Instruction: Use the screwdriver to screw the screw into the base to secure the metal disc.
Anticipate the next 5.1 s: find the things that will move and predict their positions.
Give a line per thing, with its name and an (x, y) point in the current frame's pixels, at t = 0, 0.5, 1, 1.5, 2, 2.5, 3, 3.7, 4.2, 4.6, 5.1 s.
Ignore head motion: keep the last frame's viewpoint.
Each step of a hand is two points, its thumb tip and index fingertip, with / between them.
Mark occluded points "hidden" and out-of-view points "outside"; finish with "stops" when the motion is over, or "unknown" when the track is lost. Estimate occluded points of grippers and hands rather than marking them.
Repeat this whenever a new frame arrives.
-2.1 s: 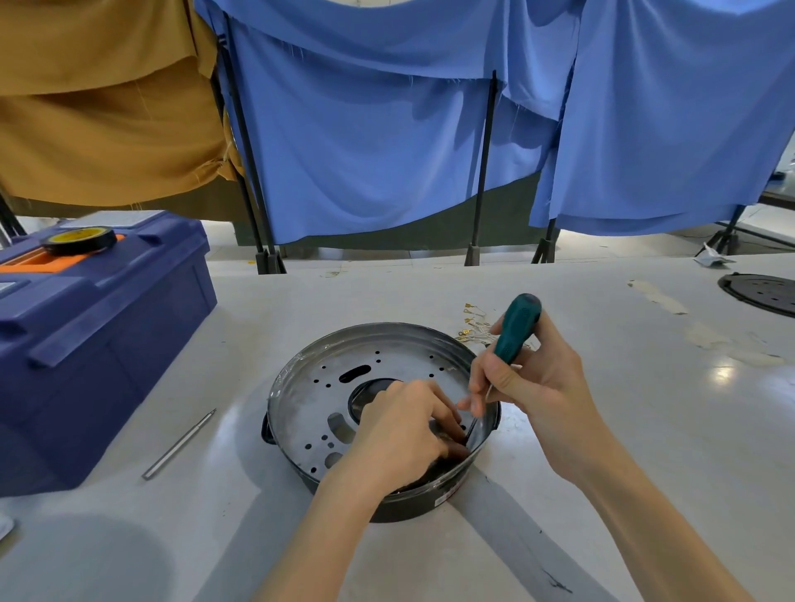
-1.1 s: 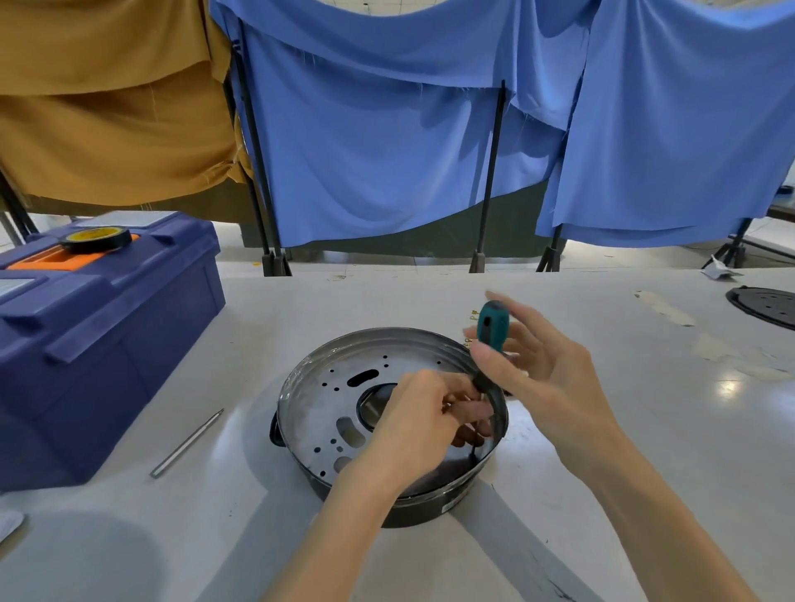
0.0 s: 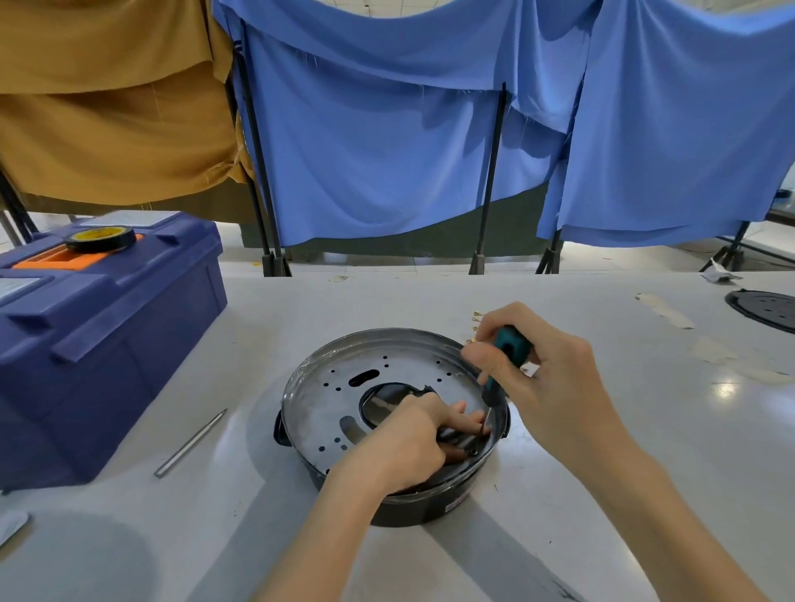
teal-handled screwdriver: (497, 385) (500, 378) (481, 374) (482, 376) (489, 379) (481, 380) (501, 380) (484, 375) (505, 385) (507, 376) (496, 379)
left hand: (441, 444)/(485, 421) (484, 425)/(481, 427) (485, 422)/(473, 440) (477, 426)/(482, 439) (482, 424)/(493, 434) (491, 419)/(493, 440) (496, 427)/(489, 421) (496, 387)/(510, 381) (498, 396)/(519, 388) (507, 384)/(520, 365) (500, 389)/(520, 380)
right hand: (468, 338)/(474, 339) (454, 318)/(510, 341) (468, 324)/(461, 306) (467, 339)/(462, 314) (473, 346)/(462, 325) (453, 324)/(451, 309) (479, 319)/(514, 344) (473, 336)/(473, 324) (481, 339)/(488, 338) (483, 331)/(492, 331) (460, 336)/(508, 352)

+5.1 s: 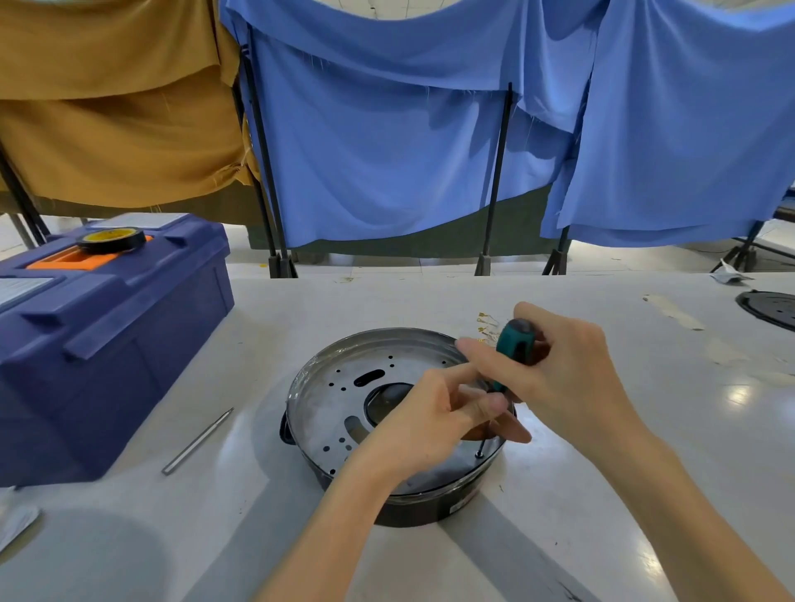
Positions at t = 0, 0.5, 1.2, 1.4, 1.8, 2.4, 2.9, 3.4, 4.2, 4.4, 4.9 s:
left hand: (504, 391)/(524, 382) (495, 386)/(516, 371) (495, 388)/(514, 384) (497, 395)/(515, 390) (502, 393)/(510, 380) (484, 392)/(511, 390) (487, 387)/(507, 390) (490, 383)/(508, 387) (485, 390)/(508, 389) (490, 393)/(519, 394) (489, 390)/(516, 390)
right hand: (463, 338)/(511, 354) (468, 338)/(498, 349) (477, 326)/(481, 322) (462, 326)/(499, 333) (462, 331)/(512, 337) (467, 329)/(463, 316) (482, 334)/(480, 318) (472, 330)/(484, 321) (461, 333)/(470, 312) (480, 327)/(499, 337) (477, 330)/(474, 321)

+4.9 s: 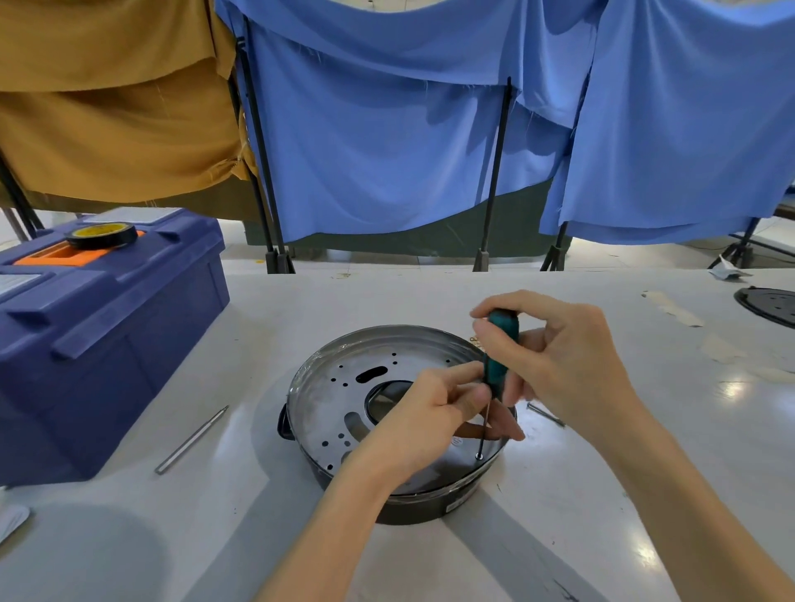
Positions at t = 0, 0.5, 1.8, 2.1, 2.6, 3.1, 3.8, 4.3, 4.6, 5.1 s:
teal-handled screwdriver: (494, 375) (494, 376) (494, 376) (490, 379) (514, 386) (485, 370) (495, 380) (515, 385) stops
left hand: (487, 387)/(515, 387) (479, 382)/(509, 387) (493, 388)/(514, 389) (459, 470)/(494, 416) (468, 462)/(485, 437) (469, 432)/(478, 435) (480, 449)/(478, 442) (470, 454)/(482, 444) stops
right hand: (476, 326)/(474, 318) (467, 312)/(468, 329) (464, 331)/(478, 339) (462, 356)/(484, 351) (499, 331)/(531, 365) (473, 339)/(463, 295) (467, 334)/(493, 338) (490, 341)/(534, 362) (489, 341)/(502, 316) (502, 332)/(549, 359)

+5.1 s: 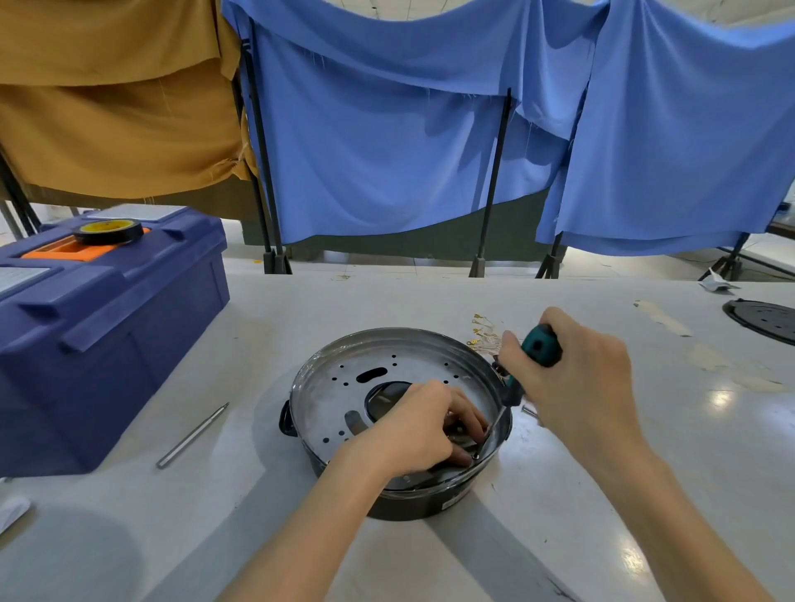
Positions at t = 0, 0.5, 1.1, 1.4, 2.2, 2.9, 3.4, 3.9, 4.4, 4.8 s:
teal-handled screwdriver: (517, 382) (493, 386) (495, 383) (504, 380) (646, 368) (535, 426) (529, 431) (522, 418) (604, 445) (561, 421)
round black base with perforated metal disc: (399, 422) (399, 422) (399, 422) (399, 422) (400, 423) (398, 445) (388, 472) (373, 475) stops
silver screw: hidden hidden (474, 460) (476, 460) (478, 481) (479, 494) (423, 559) (384, 571) stops
left hand: (468, 457)/(482, 441) (488, 450)/(485, 420) (506, 413)/(510, 412) (518, 395)/(521, 389) (482, 452)/(492, 423) (451, 456)/(442, 426) (424, 486)/(425, 457) (443, 464)/(449, 406) (450, 451)/(449, 409) (452, 452)/(449, 412)
right hand: (501, 335)/(547, 362) (466, 359)/(492, 369) (480, 347)/(478, 319) (488, 327)/(515, 350) (652, 297)/(646, 328) (516, 436)/(531, 431) (510, 441)/(536, 430) (493, 421)/(523, 416) (575, 423)/(572, 423) (538, 417)/(549, 407)

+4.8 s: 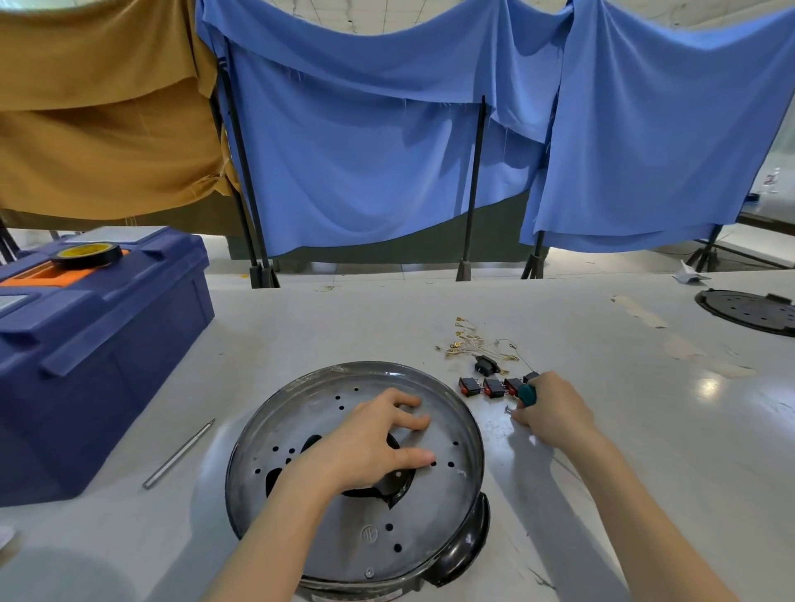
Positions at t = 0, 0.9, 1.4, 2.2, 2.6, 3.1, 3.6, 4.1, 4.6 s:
teal-handled screwdriver: (542, 416) (516, 423) (517, 441) (515, 450) (516, 451) (517, 451) (524, 455) (510, 444) (511, 447)
silver screw: (513, 412) (444, 392) (451, 436) hidden hidden hidden hidden hidden hidden
left hand: (435, 452)/(431, 414) (456, 399)/(454, 392) (445, 425)/(459, 425) (454, 420)/(464, 416) (461, 425)/(461, 413) (449, 432)/(455, 435) (444, 433)/(445, 439) (444, 435)/(451, 434) (447, 436)/(444, 433)
right hand: (519, 414)/(530, 404) (450, 390)/(461, 396) (457, 392)/(455, 404) (456, 398)/(459, 419) (457, 398)/(464, 422) (455, 395)/(467, 422) (455, 391)/(471, 429) (461, 413)/(490, 430) (460, 415)/(487, 430)

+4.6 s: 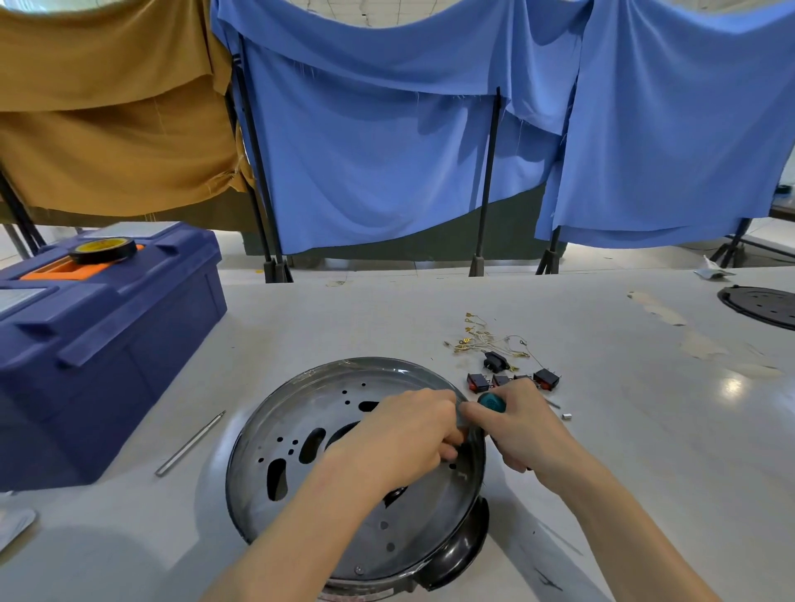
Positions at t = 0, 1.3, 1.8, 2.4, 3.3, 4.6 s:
teal-handled screwdriver: (518, 444) (587, 426) (547, 447) (531, 460) (525, 463) (461, 360)
round black base with perforated metal disc: (356, 477) (356, 475) (357, 476) (346, 469) (337, 455) (344, 378)
left hand: (453, 432)/(450, 429) (467, 424)/(451, 432) (509, 479)/(456, 453) (467, 449)/(452, 448) (458, 443)/(445, 422) (326, 312)/(348, 321)
right hand: (467, 412)/(493, 427) (560, 418)/(566, 423) (497, 425)/(497, 430) (479, 445)/(475, 442) (466, 445)/(465, 440) (409, 302)/(411, 299)

